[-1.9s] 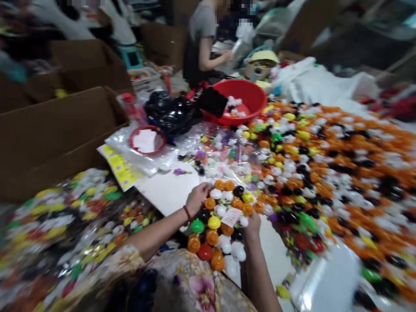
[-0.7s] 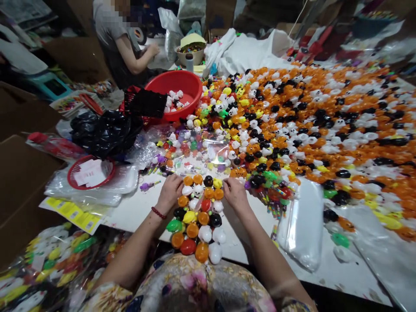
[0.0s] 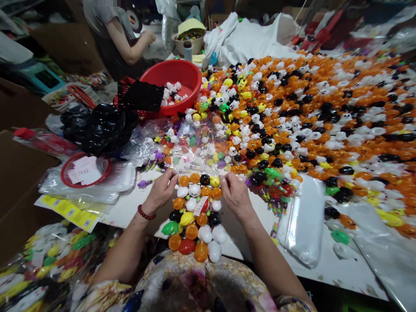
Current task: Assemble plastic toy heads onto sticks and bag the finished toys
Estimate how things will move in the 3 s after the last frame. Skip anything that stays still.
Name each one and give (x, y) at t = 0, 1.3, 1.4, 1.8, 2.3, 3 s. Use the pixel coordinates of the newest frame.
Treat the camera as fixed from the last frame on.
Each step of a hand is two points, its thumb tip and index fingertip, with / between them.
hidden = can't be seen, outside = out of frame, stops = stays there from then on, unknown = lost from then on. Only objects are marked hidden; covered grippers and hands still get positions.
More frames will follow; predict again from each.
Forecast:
left hand: (178, 176)/(176, 180) (169, 208)/(175, 193) (173, 208)/(177, 191) (181, 200)/(186, 201) (168, 225)/(174, 228) (170, 242)/(170, 239)
right hand: (220, 176)/(222, 184) (224, 211)/(223, 206) (224, 210)/(222, 202) (220, 210)/(218, 215) (228, 230)/(226, 239) (227, 244)/(224, 244)

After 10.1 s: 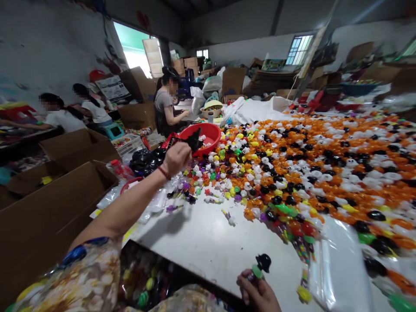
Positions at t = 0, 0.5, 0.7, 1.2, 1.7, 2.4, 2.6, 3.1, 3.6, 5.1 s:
black plastic grid rack: (187, 142) (211, 246) (216, 251) (220, 239) (221, 241) stops
black-headed stick toy: (261, 267) (259, 263) (258, 258) (226, 240) (224, 234) (202, 238) (201, 237) (193, 242) stops
left hand: (190, 154)/(191, 153) (226, 297)/(228, 292) (211, 268)/(219, 264) (212, 261)/(216, 251) (197, 253)/(202, 225) (194, 248)/(204, 228) (194, 249)/(205, 233) (198, 249)/(202, 233) (202, 248)/(203, 232) (200, 244)/(201, 242)
right hand: (243, 276)/(242, 276) (242, 272)/(239, 270) (240, 270)/(237, 266) (222, 256)/(223, 261) (209, 246)/(209, 243) (198, 246)/(195, 240) (197, 247)/(194, 241) (197, 251)/(195, 243) (279, 234)/(276, 232) (238, 226)/(232, 219)

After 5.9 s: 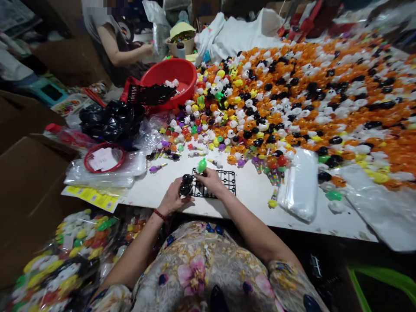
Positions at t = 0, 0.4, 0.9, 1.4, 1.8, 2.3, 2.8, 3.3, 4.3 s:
green-headed stick toy: (202, 167) (194, 168) (192, 173) stops
orange-headed stick toy: hidden hidden hidden hidden (267, 165) (220, 167) (198, 160) (194, 161) (197, 164)
left hand: (193, 197)/(189, 183) (191, 194)/(189, 190) (192, 194)/(190, 190) (193, 194)/(191, 188) (193, 193)/(190, 189) (193, 194)/(191, 187) (192, 194)/(190, 189) (192, 193)/(190, 188) (193, 210)/(200, 202)
right hand: (194, 175)/(195, 175) (193, 175)/(192, 175) (192, 178)/(190, 177) (263, 170)/(265, 167) (257, 171)/(255, 176) (207, 172)/(210, 172) (196, 169)/(195, 168) (196, 171)/(193, 169) (202, 194)/(205, 195)

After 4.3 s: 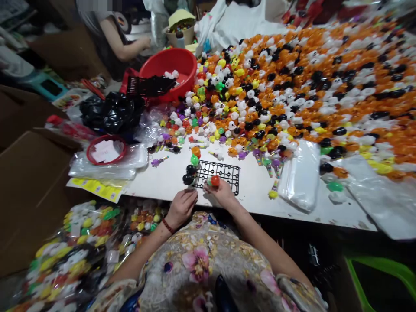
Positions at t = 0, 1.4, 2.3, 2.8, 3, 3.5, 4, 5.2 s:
red-headed stick toy: (214, 182) (200, 187) stops
white-headed stick toy: hidden hidden hidden hidden hidden (267, 163) (214, 170) (209, 168)
left hand: (194, 200)/(201, 192) (195, 199)/(202, 188) (181, 202)/(184, 191) (200, 193)/(204, 175) (203, 191)/(208, 174) (208, 188)/(214, 170) (204, 187)/(211, 169) (207, 179)/(213, 160)
right hand: (203, 185)/(206, 186) (273, 172)/(271, 171) (202, 184)/(202, 183) (206, 183)/(201, 180) (205, 185)/(200, 182) (256, 170)/(254, 169) (206, 174)/(205, 172) (207, 174)/(206, 172)

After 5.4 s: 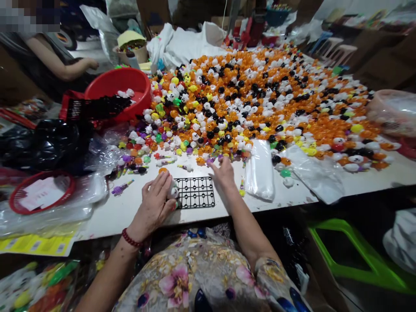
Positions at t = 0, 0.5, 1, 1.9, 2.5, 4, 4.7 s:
orange-headed stick toy: hidden (205, 165) (181, 171) (172, 177) (175, 173) stops
left hand: (172, 198)/(173, 176) (173, 197)/(174, 175) (173, 200)/(172, 174) (174, 198)/(173, 174) (197, 232)/(206, 219) (180, 217)/(186, 208) (180, 216)/(185, 209)
right hand: (208, 163)/(214, 163) (206, 173)/(209, 172) (178, 180)/(178, 180) (178, 183)/(173, 182) (226, 155)/(227, 156) (189, 210)/(184, 209) (190, 206)/(185, 206)

